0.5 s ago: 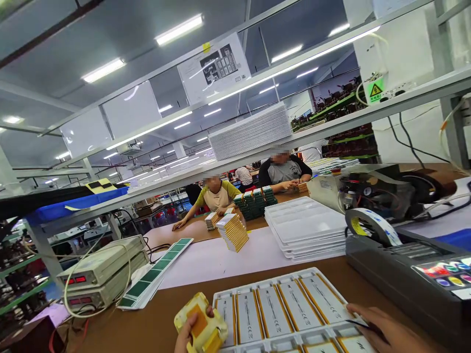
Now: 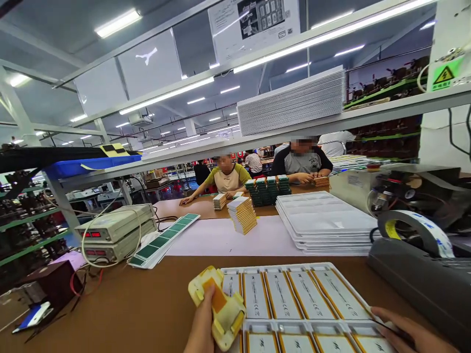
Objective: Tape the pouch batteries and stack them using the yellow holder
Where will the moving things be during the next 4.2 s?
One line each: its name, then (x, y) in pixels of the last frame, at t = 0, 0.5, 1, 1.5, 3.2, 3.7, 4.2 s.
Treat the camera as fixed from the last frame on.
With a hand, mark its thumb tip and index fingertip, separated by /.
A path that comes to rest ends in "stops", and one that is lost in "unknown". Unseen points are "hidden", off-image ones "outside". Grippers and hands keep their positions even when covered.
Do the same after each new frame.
yellow plastic holder: (218, 305) (215, 297) (193, 293) (191, 286) hidden hidden (192, 281)
black tweezers: (381, 324) (379, 323) (378, 322) (387, 307) hidden hidden outside
white tape strip with blue print: hidden hidden hidden hidden hidden outside (462, 324)
left hand: (216, 283)/(221, 286) (214, 280)/(220, 283) (196, 282)/(202, 280) (197, 281)/(199, 275) unknown

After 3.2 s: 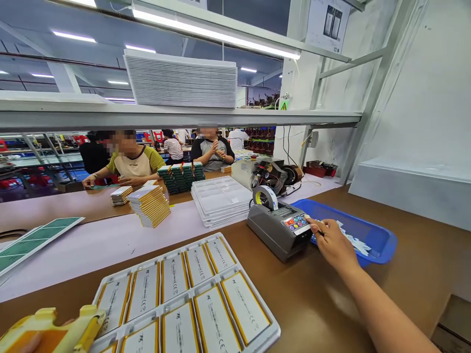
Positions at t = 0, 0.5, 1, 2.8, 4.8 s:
white tape strip with blue print: hidden (304, 244) (277, 256) (245, 305) (245, 305)
white tape strip with blue print: hidden hidden hidden (309, 245) (218, 337)
right hand: (312, 224)/(306, 218) (315, 247)/(309, 256) (284, 256)/(286, 254) (315, 243)/(314, 254) (318, 243)/(316, 255)

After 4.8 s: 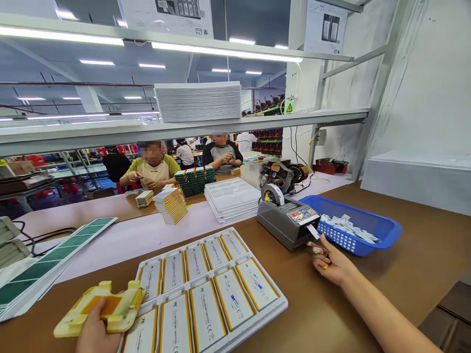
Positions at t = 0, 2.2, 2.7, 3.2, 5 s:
yellow plastic holder: (102, 308) hidden (104, 318) (110, 315) hidden
black tweezers: hidden (344, 232) (269, 272) (178, 321) (335, 241)
white tape strip with blue print: (313, 231) (208, 317) stops
white tape strip with blue print: hidden (315, 235) (241, 263) (177, 339) (173, 327)
right hand: (320, 230)/(319, 242) (321, 225)/(320, 227) (245, 261)/(249, 258) outside/(177, 328) (308, 230)/(314, 239)

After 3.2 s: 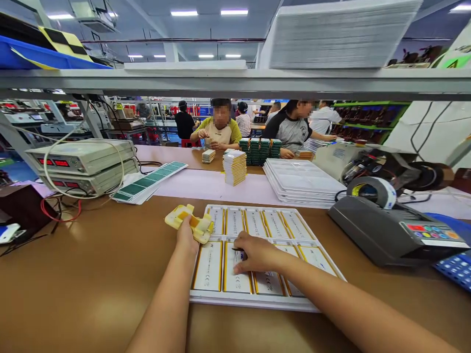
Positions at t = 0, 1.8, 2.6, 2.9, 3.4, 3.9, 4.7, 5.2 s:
black tweezers: (239, 250) outside (309, 231) stops
white tape strip with blue print: hidden (437, 244) (283, 238) stops
right hand: (235, 275)/(235, 254) (437, 241)/(441, 255) (294, 235)/(292, 244) stops

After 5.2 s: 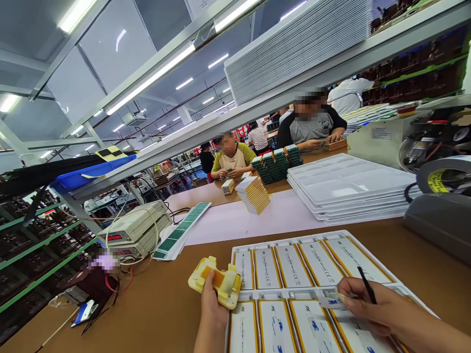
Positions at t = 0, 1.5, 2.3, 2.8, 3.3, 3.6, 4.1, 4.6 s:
black tweezers: (366, 285) (240, 304) (239, 322) (242, 304) (246, 286) (242, 293) (247, 295) (251, 297)
white tape strip with blue print: (330, 300) (248, 339) (242, 341) (243, 332) stops
left hand: (216, 269)/(221, 270) (211, 275)/(215, 274) (212, 274)/(216, 275) (211, 273)/(214, 272) (210, 273)/(212, 272) (211, 273)/(212, 272) (213, 272)/(214, 272) (213, 272)/(217, 271)
right hand: (339, 294)/(349, 306) (245, 338)/(240, 308) (232, 348)/(234, 315) (233, 313)/(244, 313) (240, 290)/(237, 291) (237, 296)/(231, 301) (236, 309)/(243, 318) (245, 308)/(249, 301)

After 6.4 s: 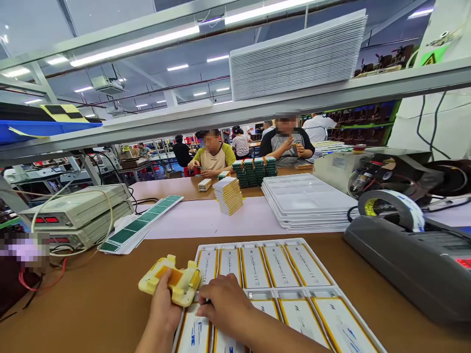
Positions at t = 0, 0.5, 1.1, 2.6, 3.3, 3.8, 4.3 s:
yellow plastic holder: (171, 278) (171, 281) (177, 285) (179, 284) (179, 281) stops
black tweezers: hidden hidden (214, 308) (211, 319) (252, 304) (243, 308) (241, 317)
white tape backing paper: hidden hidden hidden hidden (244, 331) (240, 333) (239, 351)
right hand: (197, 312)/(202, 310) (200, 313)/(202, 312) (209, 312)/(209, 315) (203, 328)/(207, 334) (244, 315)/(248, 318) (239, 318)/(243, 325) (237, 335)/(240, 334)

